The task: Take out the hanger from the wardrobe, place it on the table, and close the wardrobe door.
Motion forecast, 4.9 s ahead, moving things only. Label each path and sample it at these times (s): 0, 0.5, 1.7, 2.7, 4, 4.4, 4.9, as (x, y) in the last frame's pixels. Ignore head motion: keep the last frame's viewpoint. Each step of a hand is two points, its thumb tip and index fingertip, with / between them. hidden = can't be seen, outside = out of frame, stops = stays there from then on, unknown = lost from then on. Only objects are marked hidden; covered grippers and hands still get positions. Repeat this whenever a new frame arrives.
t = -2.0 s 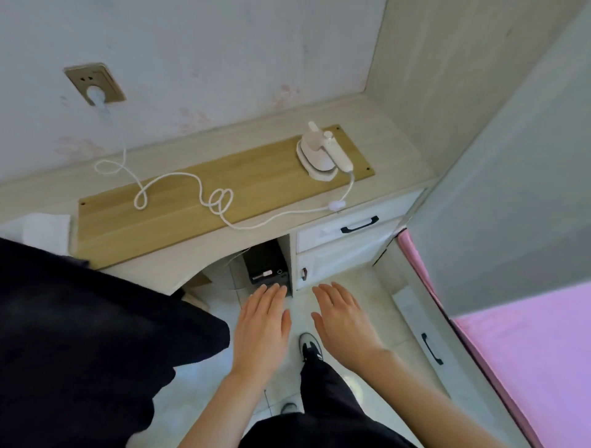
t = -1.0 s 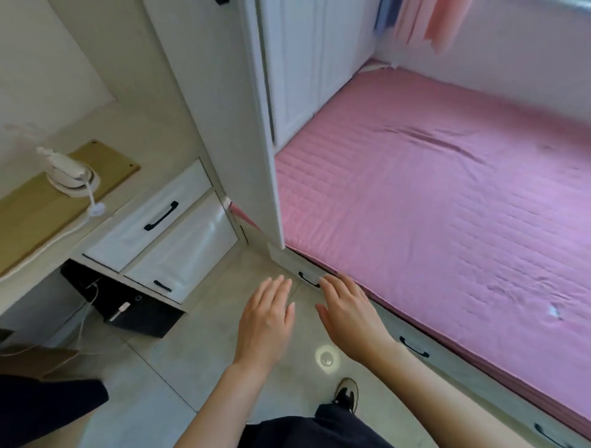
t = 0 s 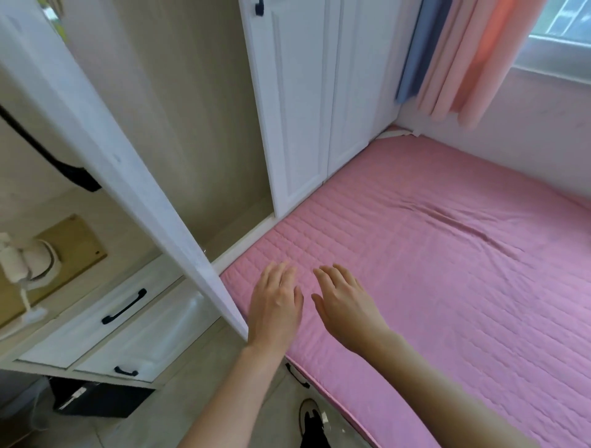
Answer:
bunch of pink and yellow hangers: (54, 18) (54, 18) (54, 18) outside outside (130, 8) (217, 112)
left hand: (296, 287)/(292, 268) (252, 216)/(245, 200) (128, 29)/(99, 1) outside outside outside (207, 102)/(209, 99)
right hand: (316, 299)/(321, 274) (282, 216)/(283, 198) (175, 51)/(166, 37) outside outside outside/(144, 3) (233, 83)/(236, 98)

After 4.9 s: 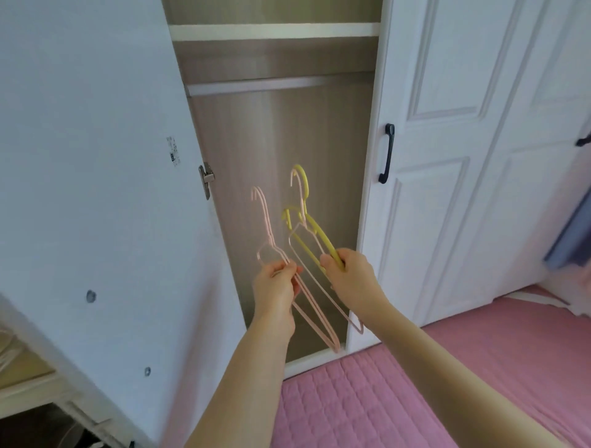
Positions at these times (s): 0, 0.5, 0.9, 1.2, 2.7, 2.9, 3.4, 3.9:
bunch of pink and yellow hangers: (305, 263) outside outside hidden outside outside outside (32, 406)
left hand: (292, 264)/(296, 261) (270, 442)/(277, 438) outside outside outside outside outside (85, 383)/(94, 368)
right hand: (323, 253)/(322, 266) (321, 444)/outside outside unknown

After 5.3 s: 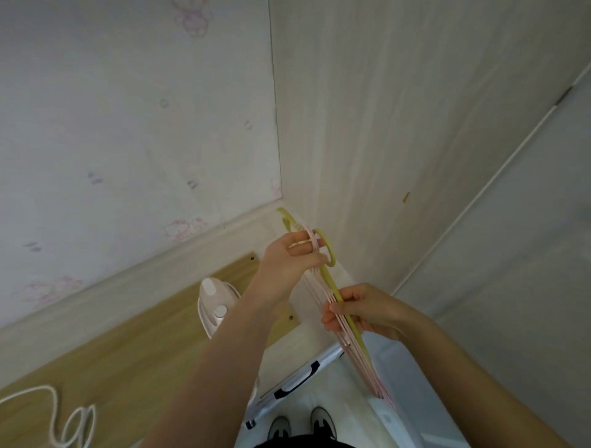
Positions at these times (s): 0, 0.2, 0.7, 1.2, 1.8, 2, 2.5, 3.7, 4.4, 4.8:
bunch of pink and yellow hangers: (331, 294) (328, 293) (320, 274) (309, 264) (309, 262) (307, 264) (309, 269) (316, 273) stops
left hand: (327, 261)/(320, 237) (333, 252)/(324, 240) (307, 235)/(315, 239) (277, 263)/(281, 261) (266, 274)/(269, 283) (265, 285)/(268, 292) (268, 291)/(262, 292) (346, 365)/(355, 341) outside outside
right hand: (329, 309)/(323, 310) (327, 307)/(323, 310) (326, 290)/(325, 295) (321, 284)/(323, 293) (321, 279)/(319, 283) (320, 282)/(318, 286) (323, 294)/(318, 288) (374, 402)/(386, 368) outside outside

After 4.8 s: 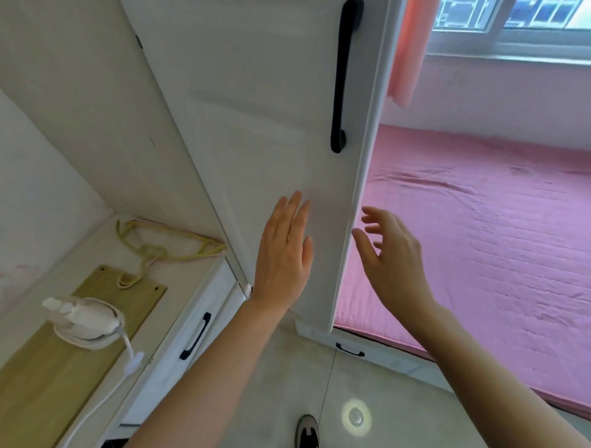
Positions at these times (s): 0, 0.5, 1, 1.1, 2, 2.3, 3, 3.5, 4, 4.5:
white wardrobe door with black handle: (268, 125) (265, 111) (278, 99) (280, 99) (236, 75) (212, 71) (185, 58) (173, 63) (162, 68) (161, 70)
left hand: (306, 235)/(305, 203) (319, 196)/(312, 159) (338, 181)/(325, 144) (343, 176)/(329, 138) (319, 126)/(316, 95) (301, 124)/(299, 91) (250, 88)/(245, 56) (241, 89)/(235, 56) (235, 95)/(228, 63) (239, 98)/(234, 69)
right hand: (356, 228)/(362, 206) (351, 186)/(357, 181) (363, 167)/(367, 157) (367, 159)/(369, 149) (336, 100)/(341, 85) (321, 92)/(327, 75) (287, 92)/(299, 58) (256, 83)/(265, 49) (242, 84)/(248, 53) (242, 82)/(245, 52)

